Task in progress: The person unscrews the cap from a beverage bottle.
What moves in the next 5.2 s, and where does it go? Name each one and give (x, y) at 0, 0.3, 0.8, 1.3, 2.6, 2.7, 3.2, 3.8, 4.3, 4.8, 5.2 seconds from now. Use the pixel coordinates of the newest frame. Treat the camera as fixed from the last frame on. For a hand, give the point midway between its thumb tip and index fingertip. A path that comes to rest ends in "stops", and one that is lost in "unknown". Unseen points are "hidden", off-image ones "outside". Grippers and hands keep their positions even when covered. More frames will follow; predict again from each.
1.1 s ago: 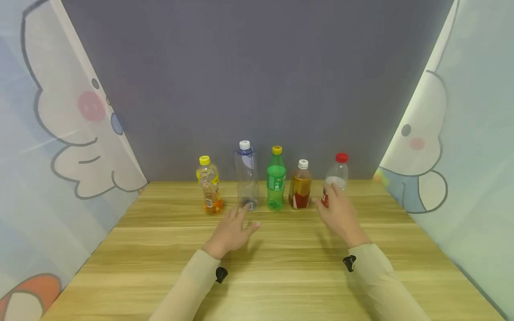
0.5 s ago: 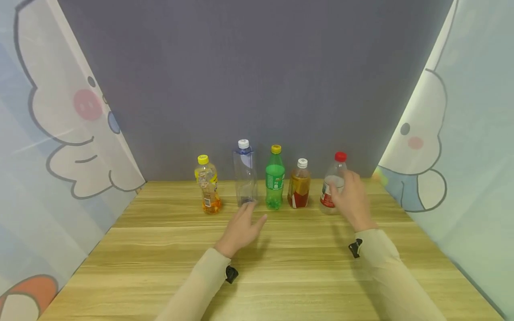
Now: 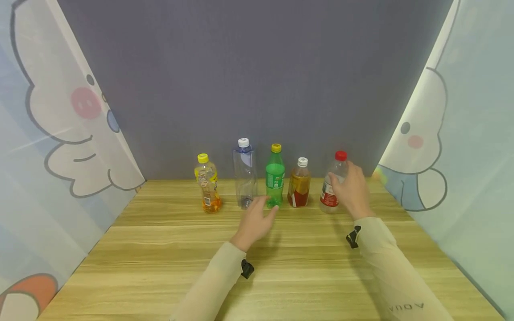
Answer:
clear water bottle with red and white label: (333, 183) (334, 183) (334, 184) (333, 185) (323, 188) (322, 188) (314, 189) (297, 191) (284, 194) (276, 197) (272, 196)
red bottle cap: (341, 155) (341, 155) (341, 155) (341, 156) (344, 164) (343, 163) (333, 163) (319, 164) (309, 168) (304, 174) (302, 177)
left hand: (274, 204) (280, 203) (289, 203) (297, 198) (316, 195) (315, 195) (313, 198) (295, 201) (281, 205) (270, 207) (263, 207)
right hand: (343, 168) (344, 165) (343, 165) (342, 166) (334, 174) (333, 174) (325, 173) (308, 176) (294, 179) (287, 186) (293, 183)

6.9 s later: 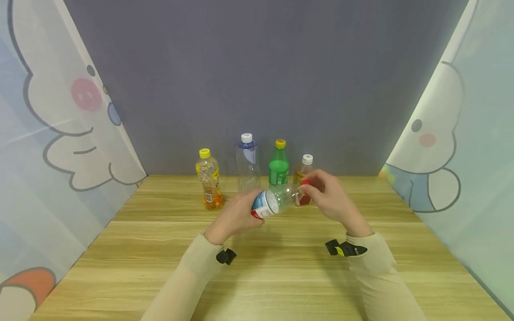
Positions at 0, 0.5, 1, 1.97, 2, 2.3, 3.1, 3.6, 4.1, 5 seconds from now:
clear water bottle with red and white label: (272, 200) (271, 200) (270, 199) (270, 201) (270, 201) (270, 201) (269, 201) (268, 201) (269, 200) (264, 193)
left hand: (263, 210) (261, 209) (261, 208) (260, 210) (260, 210) (259, 209) (260, 210) (259, 209) (259, 208) (255, 202)

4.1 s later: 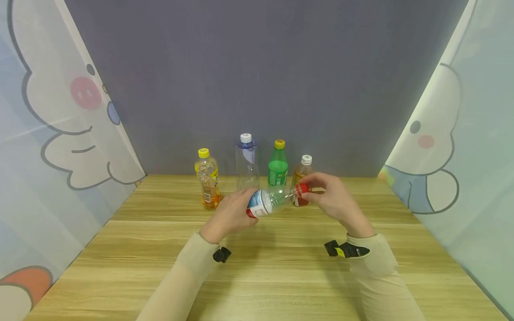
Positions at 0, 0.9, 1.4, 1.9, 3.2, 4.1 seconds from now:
clear water bottle with red and white label: (267, 201) (262, 193) (260, 186) (256, 182) stops
red bottle cap: (304, 189) (308, 187) (304, 191) (301, 206) (299, 248) (300, 258)
left hand: (257, 209) (254, 202) (254, 197) (253, 193) stops
right hand: (303, 191) (306, 190) (303, 194) (298, 212) (299, 260) (301, 269)

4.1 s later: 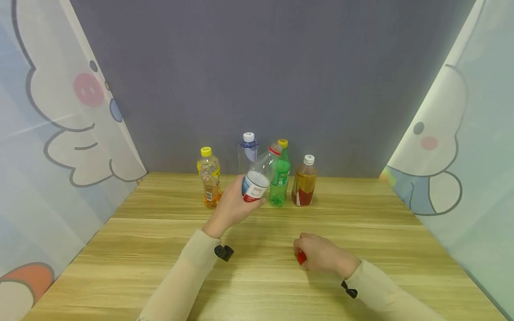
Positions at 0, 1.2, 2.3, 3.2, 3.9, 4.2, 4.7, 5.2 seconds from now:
clear water bottle with red and white label: (259, 178) (262, 181) (278, 194) (286, 198) (302, 198) (317, 198) (331, 196) (339, 193)
amber tea bottle with red label: (304, 183) (304, 183) (304, 183) (304, 183) (304, 183) (304, 183) (304, 183) (313, 176)
left hand: (256, 190) (260, 193) (277, 206) (284, 212) (285, 203) (288, 194) (305, 181) (314, 169)
right hand: (302, 269) (288, 222) (286, 185) (290, 187) (311, 185) (324, 185) (339, 184) (346, 178)

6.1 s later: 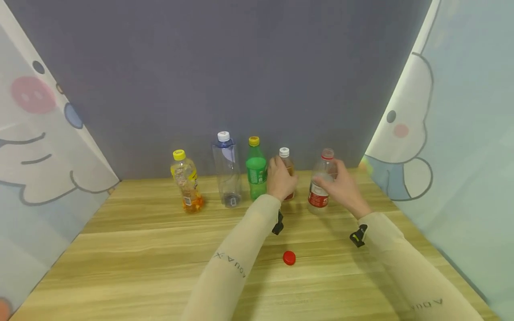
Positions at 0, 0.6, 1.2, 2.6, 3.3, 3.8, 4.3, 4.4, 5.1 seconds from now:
clear water bottle with red and white label: (321, 183) (319, 174) (317, 174) (316, 174) (312, 172) stops
amber tea bottle with red label: (287, 177) (291, 176) (292, 178) (272, 192) (237, 201) (231, 196) (232, 198) (232, 198) (236, 201)
white tea bottle cap: (284, 152) (290, 155) (291, 156) (274, 166) (241, 172) (236, 167) (241, 168) (242, 168) (254, 175)
left hand: (287, 163) (291, 166) (292, 167) (275, 182) (242, 191) (237, 186) (239, 186) (239, 186) (243, 195)
right hand: (325, 168) (323, 159) (322, 161) (322, 163) (330, 161) (328, 141) (304, 147) (301, 150) (277, 162)

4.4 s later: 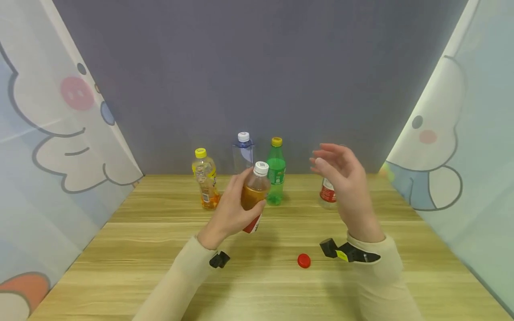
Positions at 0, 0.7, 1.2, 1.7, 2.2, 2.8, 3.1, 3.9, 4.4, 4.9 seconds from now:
amber tea bottle with red label: (254, 197) (258, 200) (263, 203) (265, 206) (264, 207) stops
white tea bottle cap: (261, 169) (273, 176) (282, 186) (286, 192) stops
left hand: (257, 186) (261, 195) (267, 200) (270, 204) (268, 203) (267, 204) stops
right hand: (322, 153) (297, 164) (285, 182) (284, 188) (284, 190) (284, 191) (283, 192) (281, 198) (279, 194) (283, 188)

